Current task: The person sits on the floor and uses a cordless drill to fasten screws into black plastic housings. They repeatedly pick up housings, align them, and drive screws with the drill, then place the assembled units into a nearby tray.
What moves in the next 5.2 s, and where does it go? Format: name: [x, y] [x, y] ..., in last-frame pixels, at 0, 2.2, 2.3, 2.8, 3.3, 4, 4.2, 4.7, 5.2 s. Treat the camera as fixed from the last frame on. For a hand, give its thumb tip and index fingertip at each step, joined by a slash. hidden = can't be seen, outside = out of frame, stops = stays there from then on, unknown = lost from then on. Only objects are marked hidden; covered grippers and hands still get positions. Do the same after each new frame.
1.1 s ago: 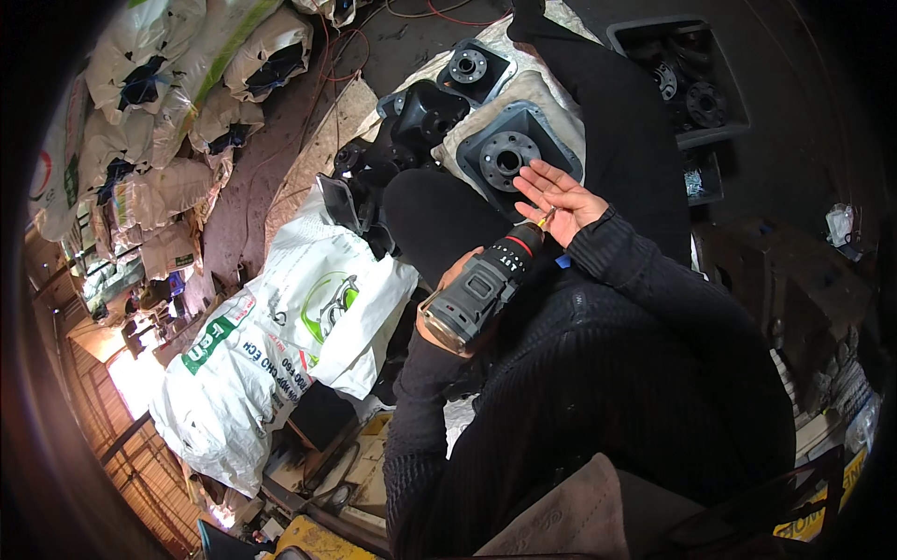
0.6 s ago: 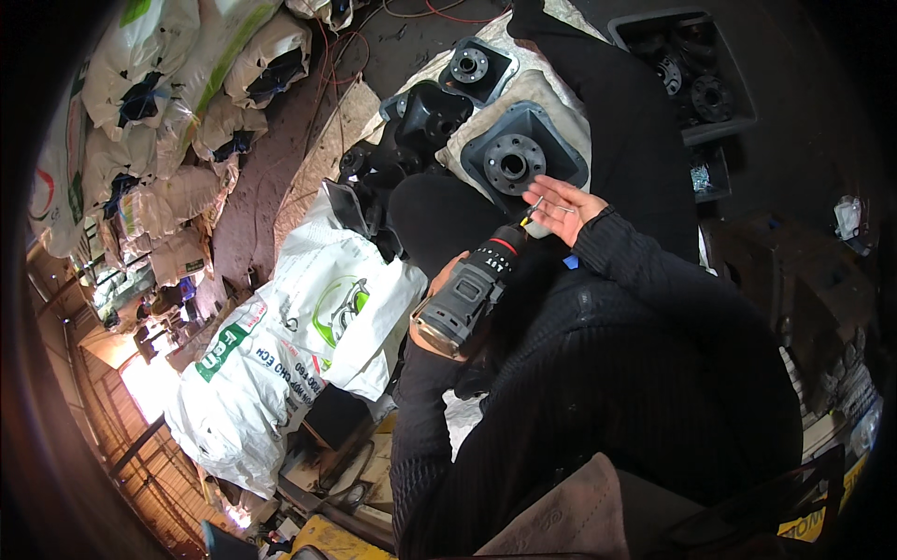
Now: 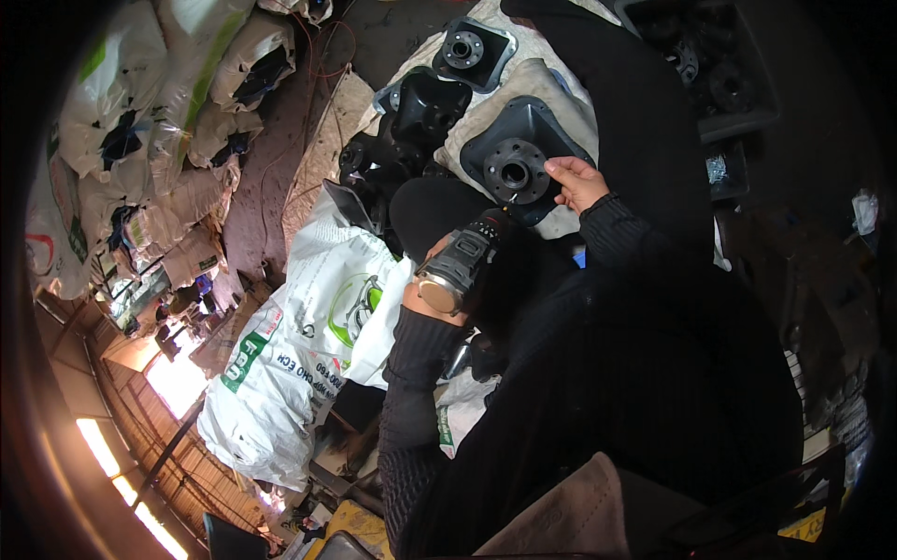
grey cordless drill: [457, 263] [514, 326] [517, 315] [482, 271] [497, 239] [497, 228] [494, 275] [505, 320] [498, 321]
left hand: [475, 272]/[467, 240] [498, 314]/[504, 280] [505, 313]/[504, 277] [494, 280]/[488, 245] [499, 252]/[501, 219] [504, 251]/[505, 232] [513, 273]/[514, 258] [517, 323]/[515, 301] [511, 322]/[504, 289]
right hand: [547, 162]/[545, 165] [568, 215]/[555, 173] [565, 209]/[555, 169] [541, 180]/[545, 164] [531, 193]/[531, 174] [525, 190]/[530, 169] [529, 188]/[542, 151] [695, 154]/[701, 145] [712, 139]/[716, 137]

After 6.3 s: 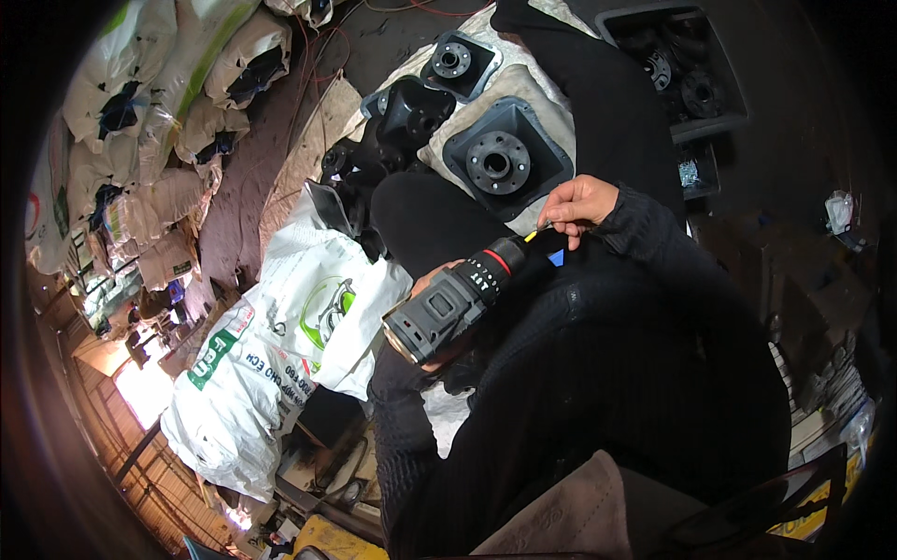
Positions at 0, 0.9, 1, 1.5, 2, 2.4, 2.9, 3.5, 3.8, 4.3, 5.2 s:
grey cordless drill: [448, 304] [423, 216] [423, 221] [438, 221] [495, 282] [501, 302] stops
black plastic housing with round flange: [505, 158] [503, 150] [502, 150] [506, 149] [506, 156] [489, 148] [424, 180] [360, 242] stops
left hand: [460, 313]/[452, 276] [447, 214]/[441, 184] [444, 212]/[439, 188] [448, 203]/[443, 189] [488, 299]/[473, 239] [455, 296]/[439, 256] [394, 243]/[390, 234] [349, 279]/[354, 268] [370, 303]/[379, 293] [478, 371]/[482, 374] [493, 349]/[497, 356]
right hand: [548, 212]/[536, 219] [513, 174]/[507, 153] [511, 176]/[506, 155] [517, 178]/[508, 152] [525, 143]/[517, 132] [540, 119]/[523, 111] [476, 157]/[465, 141] [388, 231]/[374, 214] [593, 213]/[591, 205] unknown

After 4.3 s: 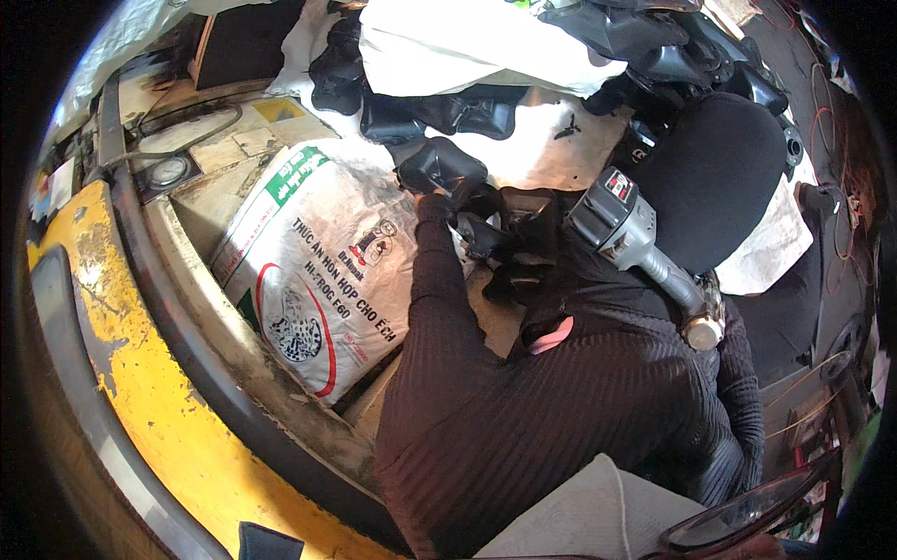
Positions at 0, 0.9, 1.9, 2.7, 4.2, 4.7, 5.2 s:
black plastic housing with round flange: [443, 171] [440, 171] [468, 83] [714, 78] [751, 227] [761, 237] [763, 237]
left hand: [434, 189]/[427, 193] [478, 196]/[466, 201] [415, 67]/[438, 74] [752, 105]/[757, 67] [737, 219]/[758, 200] [718, 225]/[739, 211] [708, 205]/[718, 194]

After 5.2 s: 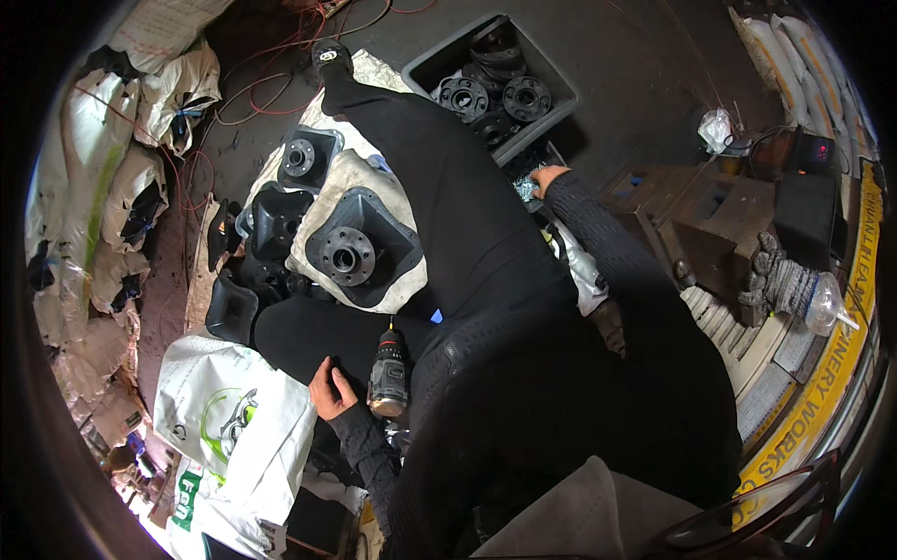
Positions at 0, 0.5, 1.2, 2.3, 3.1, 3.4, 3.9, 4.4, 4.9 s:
grey cordless drill: [388, 374] [388, 374] [388, 374] [344, 392] [359, 388] [362, 391] [359, 390] [351, 386] [293, 338]
handful of silver screws: hidden hidden [548, 169] [417, 273] [404, 307] [384, 292] [382, 298] [396, 296] hidden
left hand: [336, 371]/[327, 361] [335, 371]/[327, 361] [338, 369]/[329, 359] [359, 412]/[339, 385] [360, 398]/[333, 373] [367, 401]/[334, 373] [363, 397]/[335, 371] [352, 394]/[325, 367] [311, 348]/[285, 321]
right hand: [534, 190]/[535, 177] [525, 195]/[526, 176] [542, 165]/[535, 160] [394, 255]/[386, 266] [378, 297]/[371, 297] [362, 271]/[355, 281] [361, 274]/[352, 288] [372, 269]/[363, 279] [364, 242]/[376, 241]

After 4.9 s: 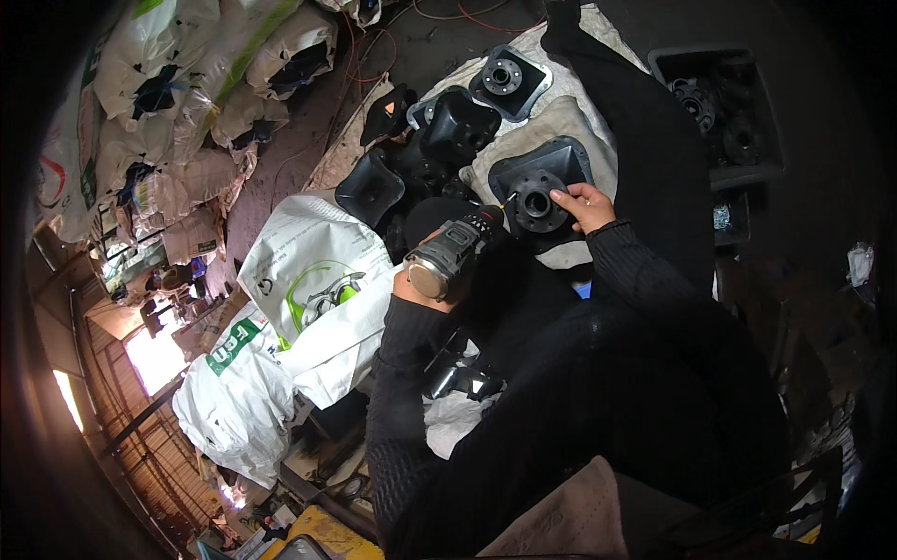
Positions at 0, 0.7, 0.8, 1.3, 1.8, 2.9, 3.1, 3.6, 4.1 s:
grey cordless drill: [451, 252] [433, 232] [431, 229] [425, 228] [443, 227] [462, 285] [499, 322] [520, 331] [520, 331]
left hand: [466, 270]/[452, 233] [446, 262]/[438, 228] [444, 259]/[440, 225] [437, 260]/[430, 221] [458, 239]/[466, 222] [474, 299]/[470, 266] [506, 338]/[495, 297] [530, 253]/[491, 183] [557, 229]/[536, 164]
right hand: [554, 192]/[561, 196] [544, 186]/[549, 194] [541, 185]/[546, 193] [536, 187]/[544, 196] [546, 196]/[555, 201] [554, 177]/[559, 181] [558, 169]/[558, 171] [565, 167]/[572, 180] [564, 170]/[572, 184]

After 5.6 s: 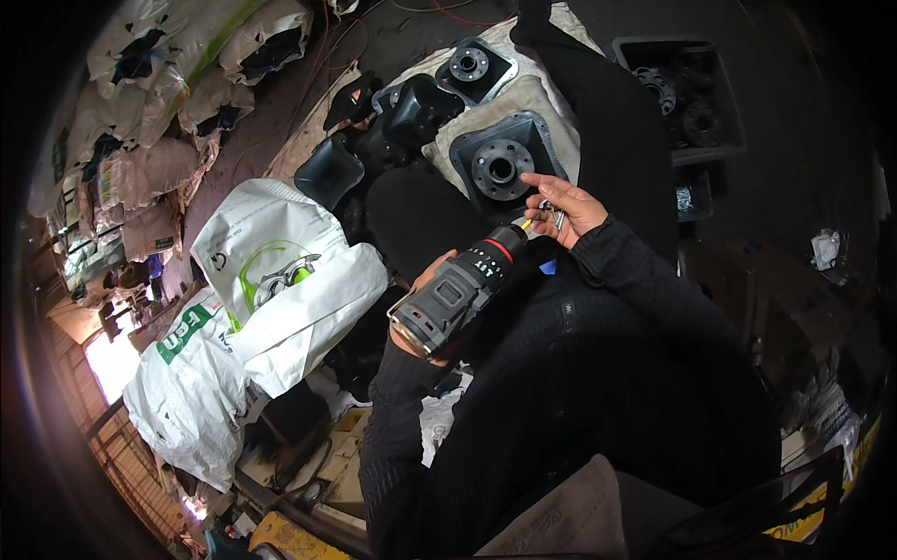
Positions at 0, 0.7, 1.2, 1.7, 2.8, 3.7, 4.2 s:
grey cordless drill: [455, 291] [471, 301] [432, 263] [448, 234] [469, 270] [464, 244] [482, 230]
left hand: [453, 289]/[459, 265] [469, 315]/[458, 263] [439, 281]/[433, 239] [448, 253]/[444, 221] [479, 281]/[470, 237] [471, 258]/[470, 223] [478, 248]/[479, 218]
right hand: [547, 186]/[526, 182] [531, 194]/[513, 198] [550, 174]/[536, 173] [537, 161]/[524, 163] [541, 174]/[524, 179] [537, 199]/[529, 201] [506, 205]/[504, 206]

